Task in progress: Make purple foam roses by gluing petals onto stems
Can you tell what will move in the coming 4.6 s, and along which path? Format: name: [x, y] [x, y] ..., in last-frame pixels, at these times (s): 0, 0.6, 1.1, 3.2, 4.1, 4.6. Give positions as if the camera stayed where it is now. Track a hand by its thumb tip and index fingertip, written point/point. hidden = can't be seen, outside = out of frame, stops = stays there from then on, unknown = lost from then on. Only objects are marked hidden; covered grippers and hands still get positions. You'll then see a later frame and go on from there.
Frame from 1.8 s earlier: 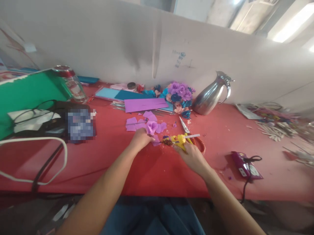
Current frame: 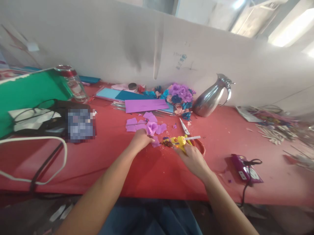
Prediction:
yellow hot glue gun: [179, 142] [180, 141] [173, 142] [207, 136] stops
purple foam rose on a stem: [152, 129] [152, 128] [152, 128] hidden [157, 118] [160, 121]
purple foam petal: [156, 142] [156, 142] [156, 142] [158, 139] [167, 126] [166, 126]
right hand: [176, 147]/[178, 150] [177, 146]/[179, 150] [171, 148]/[174, 152] [160, 137]/[157, 137] [172, 121]/[171, 125] [170, 121]/[167, 125]

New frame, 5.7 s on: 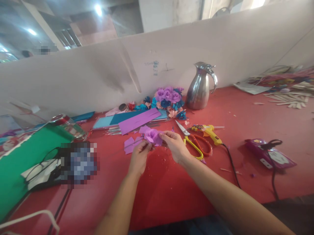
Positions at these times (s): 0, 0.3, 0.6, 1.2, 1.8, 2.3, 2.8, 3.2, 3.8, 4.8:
right hand: [159, 134]/[159, 138] [158, 134]/[159, 138] [157, 137]/[158, 137] [158, 136]/[158, 139] [156, 137]/[156, 142] [156, 137]/[156, 140] [156, 138]/[155, 140] [155, 140]/[155, 144] [155, 144]/[151, 145] [155, 146]/[152, 149]

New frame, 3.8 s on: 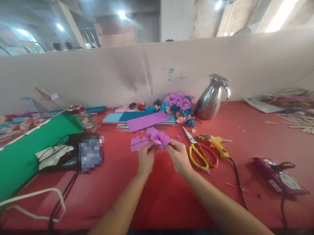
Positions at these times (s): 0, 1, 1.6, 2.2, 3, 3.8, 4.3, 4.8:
purple foam rose on a stem: [158, 138] [161, 141] [160, 140] [158, 138] [161, 141] [164, 140] [163, 142] [162, 144]
purple foam petal: [165, 141] [166, 144] [163, 145] [162, 142] [164, 147] [166, 146] [164, 149] [160, 151]
left hand: [159, 145]/[161, 144] [158, 146]/[161, 150] [157, 146]/[161, 147] [161, 144]/[163, 141] [157, 147]/[161, 145] [156, 144]/[156, 141] [156, 143]/[155, 145] [155, 143]/[153, 143]
right hand: [164, 145]/[160, 145] [163, 147]/[160, 150] [162, 150]/[154, 146] [162, 143]/[161, 144] [165, 146]/[162, 145] [163, 145]/[163, 143] [161, 147]/[163, 146] [159, 148]/[159, 146]

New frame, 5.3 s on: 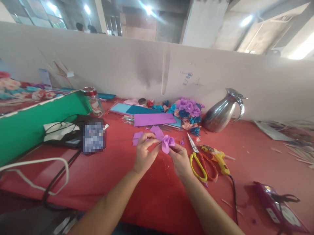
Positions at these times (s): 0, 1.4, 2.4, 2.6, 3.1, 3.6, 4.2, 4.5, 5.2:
purple foam rose on a stem: [167, 143] [166, 141] [168, 140] [169, 142] [168, 142] [165, 137] stops
purple foam petal: [166, 149] [171, 145] [173, 146] [174, 147] [172, 146] [171, 141] stops
left hand: [162, 143]/[162, 143] [165, 145]/[163, 143] [166, 146]/[166, 142] [167, 147]/[167, 144] [166, 146]/[167, 143] [165, 144]/[162, 141] stops
right hand: [164, 147]/[163, 142] [174, 141]/[172, 144] [176, 139]/[174, 143] [175, 141]/[174, 143] [174, 142]/[176, 142] [169, 145]/[169, 144] [170, 144]/[169, 146] stops

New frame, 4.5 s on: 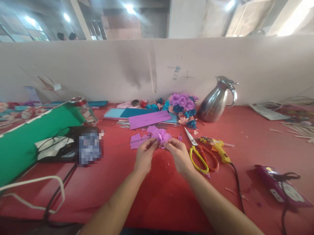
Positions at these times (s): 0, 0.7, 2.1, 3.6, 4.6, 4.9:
purple foam rose on a stem: [162, 137] [161, 137] [161, 136] [164, 145] [164, 146] [167, 150]
left hand: [159, 142]/[159, 140] [160, 142]/[158, 139] [162, 144]/[161, 143] [164, 148]/[164, 146] [163, 148]/[165, 145] [165, 150]/[165, 151]
right hand: [164, 144]/[165, 146] [165, 144]/[166, 145] [165, 143]/[163, 143] [173, 137]/[170, 143] [172, 139]/[167, 141] [168, 146]/[166, 149]

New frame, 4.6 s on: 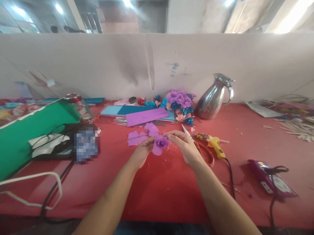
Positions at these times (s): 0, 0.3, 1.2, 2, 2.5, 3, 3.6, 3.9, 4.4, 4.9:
purple foam rose on a stem: [160, 143] [164, 147] [160, 141] [159, 139] [158, 138] [160, 138] [161, 140] [160, 140] [158, 137] [156, 135]
right hand: [168, 136]/[164, 137] [165, 142]/[163, 146] [166, 138]/[164, 137] [169, 135]/[168, 134] [168, 138]/[166, 138] [168, 139]/[166, 140] [168, 139]/[166, 140] [167, 139]/[166, 139] [170, 136]/[170, 133] [165, 139]/[165, 140]

